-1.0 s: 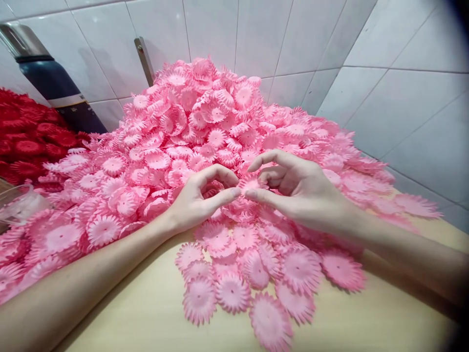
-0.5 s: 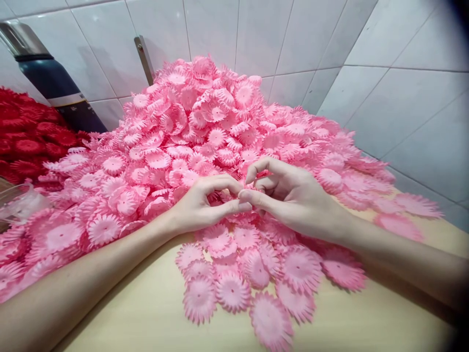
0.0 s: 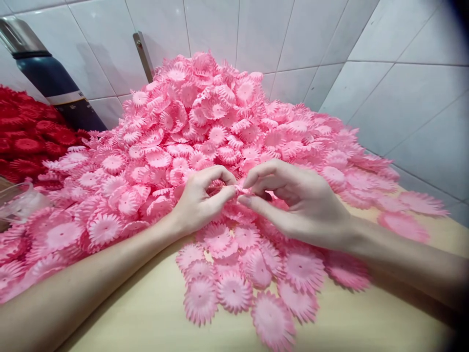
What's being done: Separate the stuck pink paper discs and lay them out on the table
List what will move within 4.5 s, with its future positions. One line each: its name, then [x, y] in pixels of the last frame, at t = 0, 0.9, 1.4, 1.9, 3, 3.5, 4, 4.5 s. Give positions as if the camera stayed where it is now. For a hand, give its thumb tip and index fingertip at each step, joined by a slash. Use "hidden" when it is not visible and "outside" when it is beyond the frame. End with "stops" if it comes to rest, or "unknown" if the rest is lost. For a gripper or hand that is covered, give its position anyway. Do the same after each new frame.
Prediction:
pink fringed paper disc: [243, 190] [250, 181] hidden hidden hidden hidden hidden hidden
pink fringed paper disc: [347, 270] [347, 270] [347, 270] [336, 230] [226, 164] [228, 170] [229, 171] [234, 171]
left hand: [236, 187]/[237, 193] [249, 196]/[247, 186] [236, 184]/[235, 166] [237, 185]/[236, 174] [231, 175]/[227, 164] [231, 167]/[235, 173] [235, 184]/[234, 166] [239, 183]/[239, 166]

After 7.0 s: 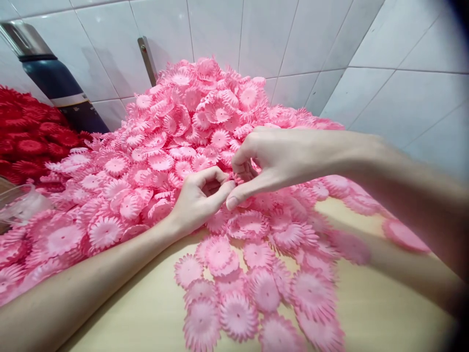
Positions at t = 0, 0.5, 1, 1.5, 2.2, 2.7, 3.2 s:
pink fringed paper disc: [237, 180] [244, 184] [249, 192] [239, 169] [237, 169] [235, 171] [232, 170]
left hand: [239, 185]/[227, 194] [243, 187]/[229, 197] [247, 194]/[230, 204] [249, 190]/[235, 187] [237, 179]/[228, 168] [242, 186]/[230, 170] [237, 181]/[221, 173]
right hand: [235, 201]/[259, 187] [245, 183]/[272, 176] [250, 191]/[284, 171] [240, 170]/[270, 171] [246, 183]/[255, 183] [249, 176]/[251, 182] [248, 175]/[259, 178]

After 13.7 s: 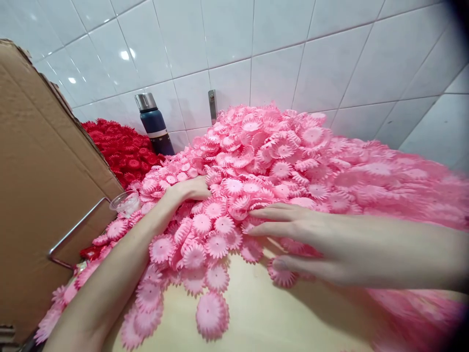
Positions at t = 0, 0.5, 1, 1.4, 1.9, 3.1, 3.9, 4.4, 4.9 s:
pink fringed paper disc: hidden hidden [180, 162] [222, 165] [201, 171] [204, 138] [194, 134] [272, 135] hidden

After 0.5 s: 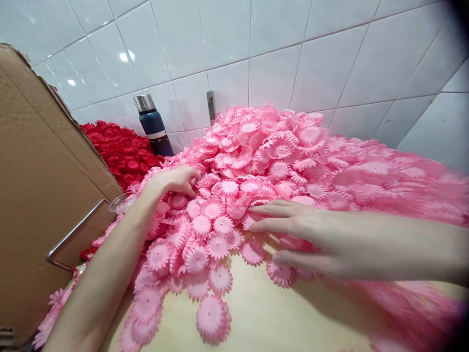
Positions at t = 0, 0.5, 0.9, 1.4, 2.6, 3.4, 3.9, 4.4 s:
pink fringed paper disc: hidden [179, 163] [220, 166] [199, 172] [201, 140] [192, 135] [268, 136] hidden
left hand: [193, 194]/[194, 190] [185, 173]/[187, 169] [217, 168]/[221, 157] [198, 182]/[202, 168] [205, 153]/[203, 140] [198, 147]/[196, 136] [272, 157]/[274, 145] [333, 233]/[311, 232]

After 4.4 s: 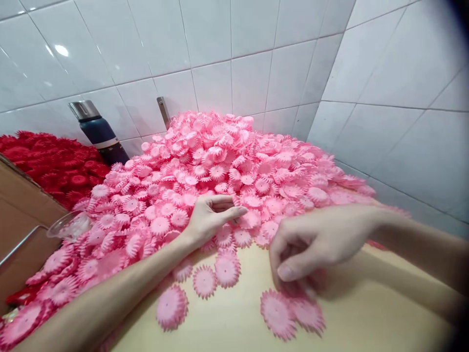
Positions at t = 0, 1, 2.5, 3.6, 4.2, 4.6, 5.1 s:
left hand: [249, 212]/[240, 214] [231, 200]/[224, 198] [224, 192]/[223, 183] [226, 195]/[225, 201] [221, 192]/[222, 200] [222, 194]/[223, 199] [216, 189]/[219, 192]

